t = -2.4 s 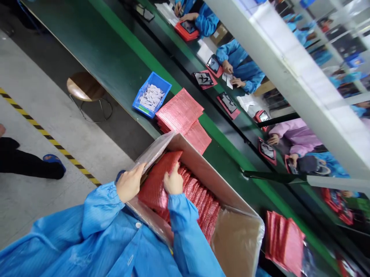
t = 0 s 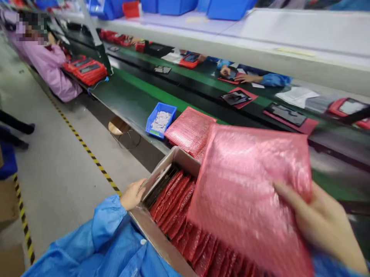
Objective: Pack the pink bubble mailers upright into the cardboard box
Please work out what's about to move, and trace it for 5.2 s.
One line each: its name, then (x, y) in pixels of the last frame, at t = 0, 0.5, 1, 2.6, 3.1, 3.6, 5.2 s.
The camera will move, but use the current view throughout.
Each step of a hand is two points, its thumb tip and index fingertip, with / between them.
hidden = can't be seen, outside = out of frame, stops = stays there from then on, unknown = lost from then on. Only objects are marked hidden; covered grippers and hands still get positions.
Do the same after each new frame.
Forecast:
pink bubble mailer: (253, 196) (171, 203) (166, 191) hidden hidden hidden hidden
pink bubble mailer: hidden (209, 156) (209, 156) hidden hidden (253, 228) hidden
right hand: (268, 182)/(268, 182) (185, 189)/(192, 179) (167, 189)/(179, 177) unknown

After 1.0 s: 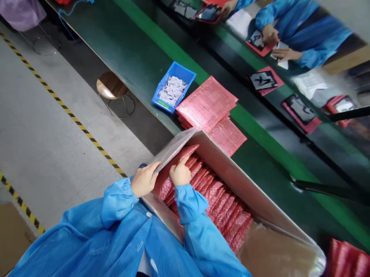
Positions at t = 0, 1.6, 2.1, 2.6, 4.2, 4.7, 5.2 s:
pink bubble mailer: (226, 138) hidden hidden (261, 208) hidden hidden hidden

